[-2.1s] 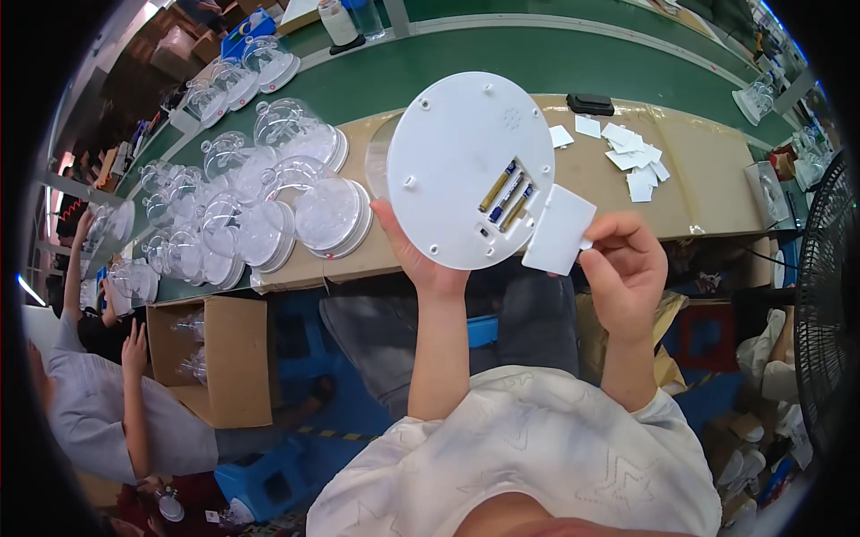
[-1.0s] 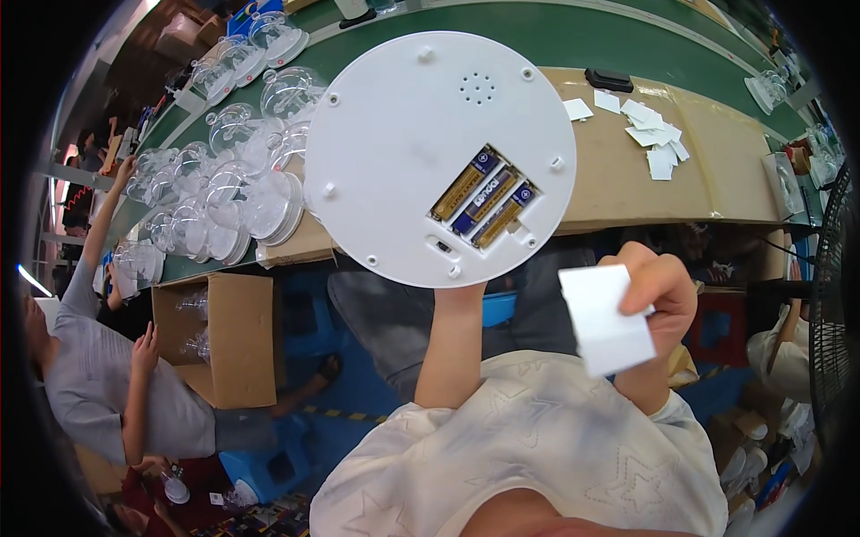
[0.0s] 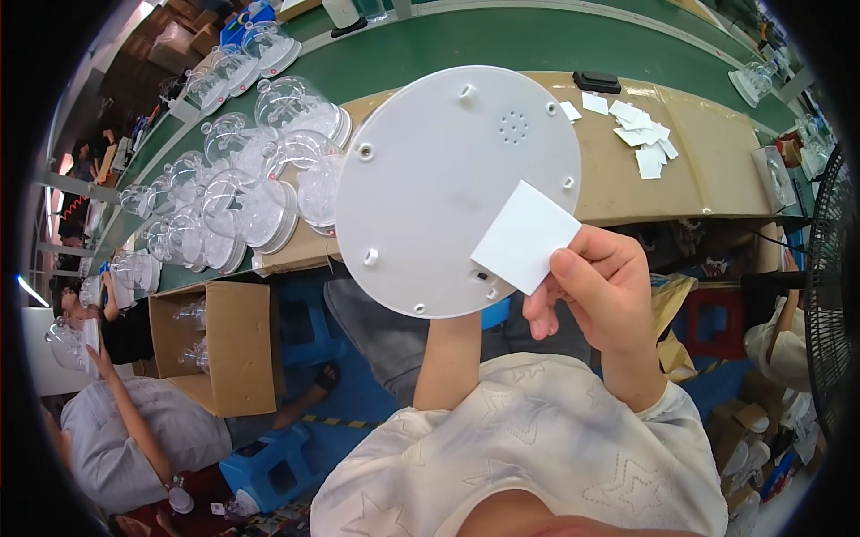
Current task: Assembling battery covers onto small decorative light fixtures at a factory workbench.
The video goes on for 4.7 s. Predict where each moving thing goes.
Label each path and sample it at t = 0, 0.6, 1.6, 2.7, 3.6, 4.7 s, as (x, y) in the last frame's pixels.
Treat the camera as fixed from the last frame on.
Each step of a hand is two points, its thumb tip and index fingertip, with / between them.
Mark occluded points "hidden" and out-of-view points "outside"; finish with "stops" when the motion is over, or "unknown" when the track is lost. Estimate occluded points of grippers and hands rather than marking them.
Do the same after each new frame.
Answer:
clear dome lamp with white base: (454, 191) (459, 189) (511, 188) (532, 197) (476, 18) outside
white square battery cover: (525, 238) (545, 226) (548, 248) hidden hidden hidden
left hand: (390, 241)/(435, 192) (346, 243)/(409, 164) (384, 216)/(442, 170) (395, 217)/(455, 166) (433, 21)/(361, 14) (565, 136)/(560, 102)
right hand: (561, 251)/(540, 267) (563, 241)/(567, 201) (579, 246)/(535, 208) (584, 236)/(533, 211) (558, 214)/(546, 207) (562, 215)/(552, 208)

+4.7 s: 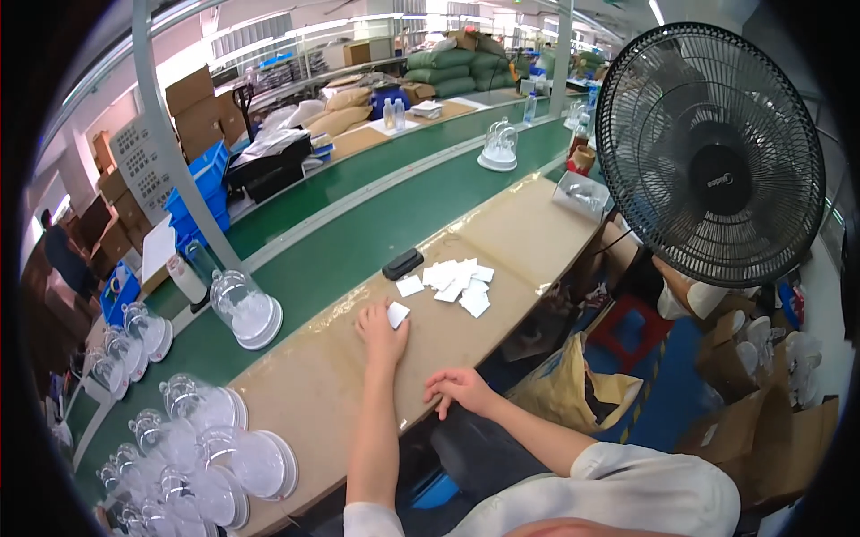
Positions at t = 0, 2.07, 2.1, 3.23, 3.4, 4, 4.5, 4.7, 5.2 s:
white square battery cover: (396, 314) (388, 297) (387, 296) (396, 299) stops
right hand: (439, 386)/(428, 386) (493, 402)/(490, 401) stops

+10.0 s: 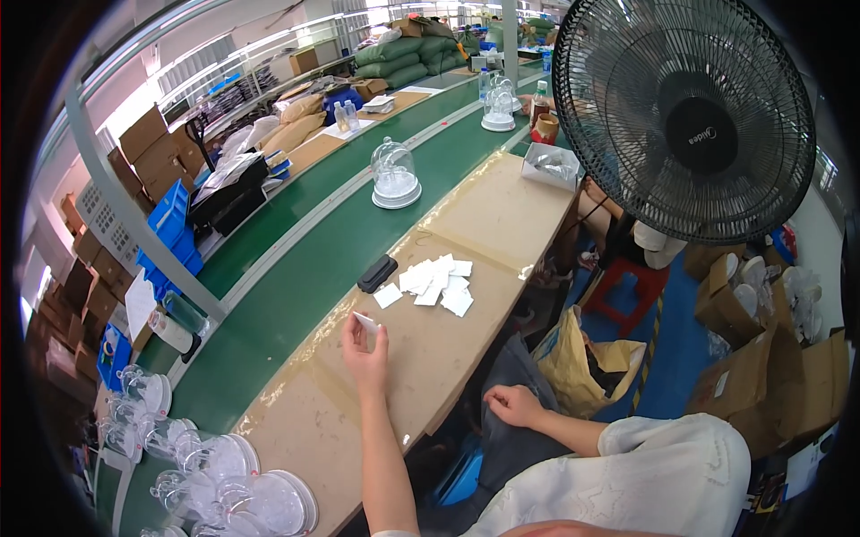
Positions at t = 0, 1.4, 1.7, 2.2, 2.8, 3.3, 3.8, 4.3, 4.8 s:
white square battery cover: (365, 322) (314, 340) (324, 330) (363, 325) (370, 326) (369, 323) stops
clear dome lamp with white base: (394, 175) (394, 175) (394, 175) (394, 175) (368, 198) (379, 168) (395, 153) (400, 132) (462, 113)
left hand: (381, 330)/(353, 312) (327, 341)/(297, 331) (339, 334)/(311, 321) (381, 333)/(353, 317) (387, 334)/(357, 318) (386, 329)/(356, 314) (382, 328)/(354, 313) stops
right hand: (491, 401)/(489, 398) (505, 395)/(500, 396) (526, 380)/(520, 384) (423, 202)/(418, 207) (365, 158)/(375, 153) (382, 124)/(391, 121) (396, 102)/(407, 98) (402, 74)/(413, 70) (464, 59)/(477, 56)

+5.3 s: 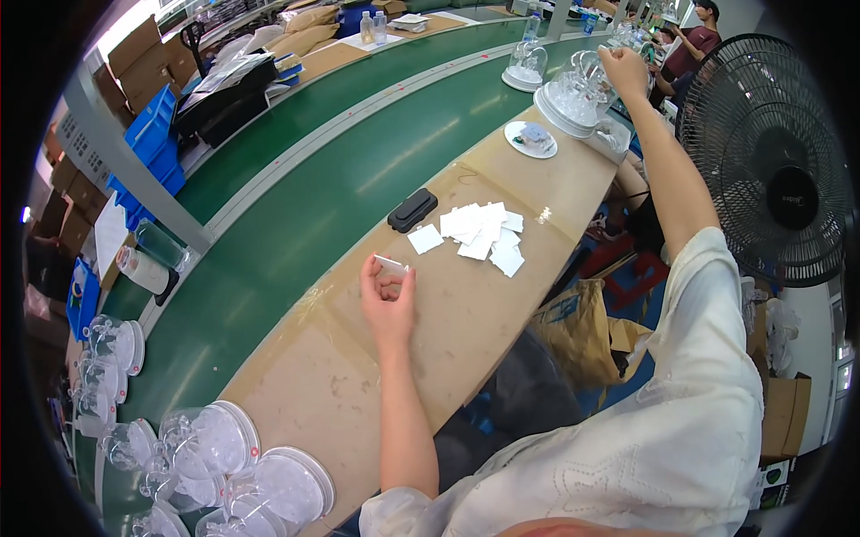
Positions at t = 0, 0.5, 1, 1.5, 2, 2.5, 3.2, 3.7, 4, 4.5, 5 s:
white square battery cover: (391, 264) (389, 264) (390, 264) (378, 268) (386, 264) (386, 263) (384, 253) (428, 243) (433, 279) (425, 326) (400, 327)
clear dome lamp with white base: (578, 97) (600, 120) (612, 147) (609, 158) (587, 129) (550, 124) stops
left hand: (409, 273)/(377, 254) (408, 272)/(378, 254) (408, 272)/(378, 253) (405, 271)/(375, 254) (405, 270)/(374, 254) (407, 269)/(376, 252) (407, 259)/(373, 244) (446, 258)/(413, 231) (451, 294)/(422, 264) (443, 337)/(417, 311) (419, 337)/(389, 315)
right hand: (600, 49)/(611, 58) (623, 83)/(631, 89) (643, 112)/(649, 116) (652, 128)/(655, 134) (623, 102)/(633, 104) (575, 291)/(572, 285) (595, 375)/(593, 371) (594, 409)/(592, 406) (589, 410)/(587, 407) (608, 405)/(605, 403) (651, 387)/(646, 386)

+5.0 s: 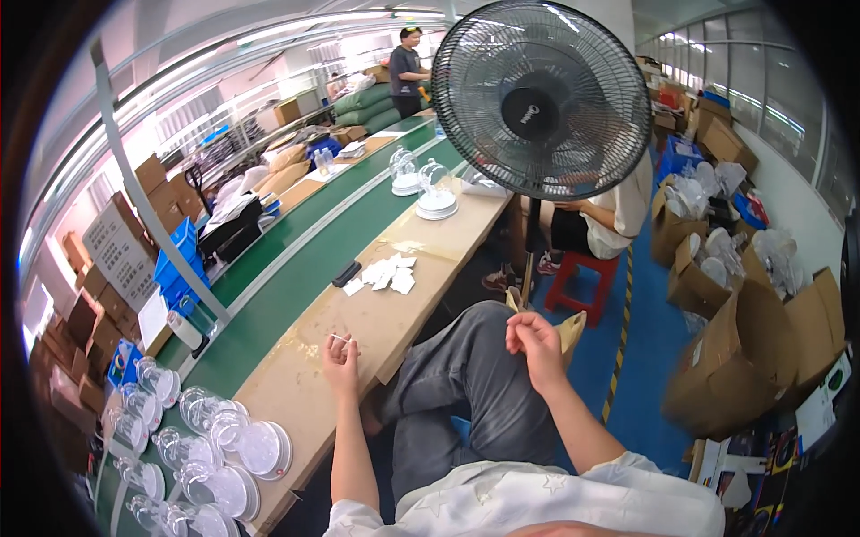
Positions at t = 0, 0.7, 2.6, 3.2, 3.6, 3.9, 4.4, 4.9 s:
white square battery cover: (340, 340) (342, 351) stops
left hand: (351, 344)/(334, 334) (352, 353)/(334, 344) (361, 359)/(337, 344) (364, 362)/(341, 345) (365, 361)/(343, 344) (363, 358)/(341, 343) (357, 360)/(336, 344) (357, 361)/(336, 345)
right hand: (517, 326)/(509, 325) (508, 334)/(493, 336) (457, 346)/(445, 349) stops

